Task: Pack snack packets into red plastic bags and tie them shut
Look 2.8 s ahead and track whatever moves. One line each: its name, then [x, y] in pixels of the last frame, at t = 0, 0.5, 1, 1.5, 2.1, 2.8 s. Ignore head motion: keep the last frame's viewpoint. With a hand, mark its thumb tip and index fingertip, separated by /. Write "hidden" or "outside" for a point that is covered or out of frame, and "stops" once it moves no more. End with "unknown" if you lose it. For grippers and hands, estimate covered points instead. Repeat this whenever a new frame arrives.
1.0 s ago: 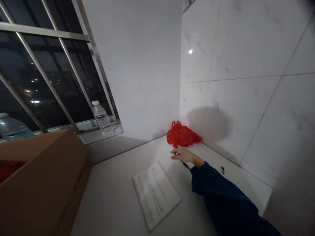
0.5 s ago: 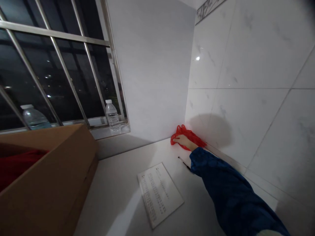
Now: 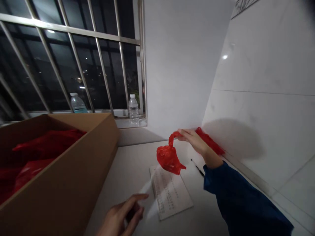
red plastic bag: [169, 158] [159, 189] [160, 182] [155, 180] [161, 184] [165, 189]
left hand: [144, 204]/[149, 192] [151, 182]/[156, 178] [155, 175]/[155, 178] [136, 173]/[138, 171] [146, 174]/[153, 171] [163, 185]/[164, 172]
right hand: [178, 131]/[174, 135] [171, 186]/[172, 190] [166, 185]/[165, 177] [180, 170]/[179, 171] [174, 171]/[175, 174] [169, 175]/[167, 174]

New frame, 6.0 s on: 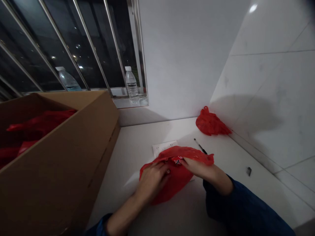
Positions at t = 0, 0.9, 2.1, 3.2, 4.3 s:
red plastic bag: [172, 176] [170, 185] stops
red jujube snack packet with a large black character: [176, 163] [168, 162] [165, 167] [170, 165] [174, 167]
left hand: [168, 174]/[171, 170] [170, 170]/[169, 170] [176, 174]/[172, 176] [166, 167]/[170, 184] [177, 178]/[178, 192]
right hand: [178, 159]/[173, 157] [173, 154]/[173, 160] [170, 156]/[169, 162] [169, 152]/[175, 159] [171, 149]/[175, 156]

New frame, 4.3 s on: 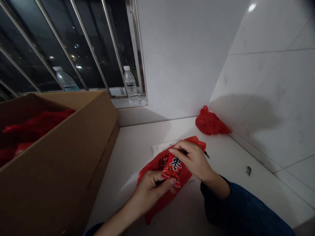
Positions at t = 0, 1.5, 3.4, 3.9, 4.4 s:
red plastic bag: [165, 180] [171, 181] [169, 184] [169, 183] [167, 186]
left hand: [177, 179]/[177, 193] [157, 180]/[155, 158] [154, 171]/[158, 162] [154, 172]/[158, 163] [156, 171]/[159, 165]
right hand: [170, 149]/[175, 156] [172, 158]/[168, 156] [173, 162]/[173, 168] unknown

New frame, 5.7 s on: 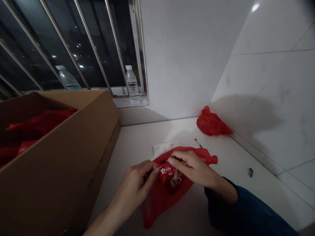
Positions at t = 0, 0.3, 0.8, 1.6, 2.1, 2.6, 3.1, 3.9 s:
red plastic bag: [167, 189] [167, 189] [167, 189] [169, 181] [175, 174] [180, 166] [179, 166] [173, 165]
left hand: [160, 169]/[158, 180] [159, 169]/[155, 183] [159, 168]/[154, 182] [147, 215]/[154, 212] [141, 199]/[144, 197] [125, 126]/[115, 119] [177, 152]/[184, 142] [166, 150]/[168, 156]
right hand: [169, 161]/[174, 171] [168, 163]/[172, 173] [169, 164]/[176, 174] [206, 163]/[208, 165] [217, 155]/[221, 157] [237, 121]/[229, 124] [173, 156]/[179, 125] [174, 156]/[173, 152]

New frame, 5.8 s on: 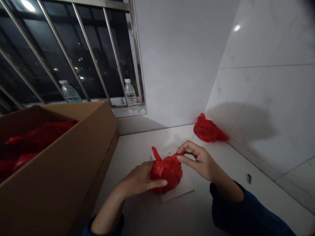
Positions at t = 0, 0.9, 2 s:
red plastic bag: [166, 173] [162, 183] [163, 181]
right hand: [179, 159]/[179, 156] [163, 187]/[161, 164] [163, 186]/[162, 162]

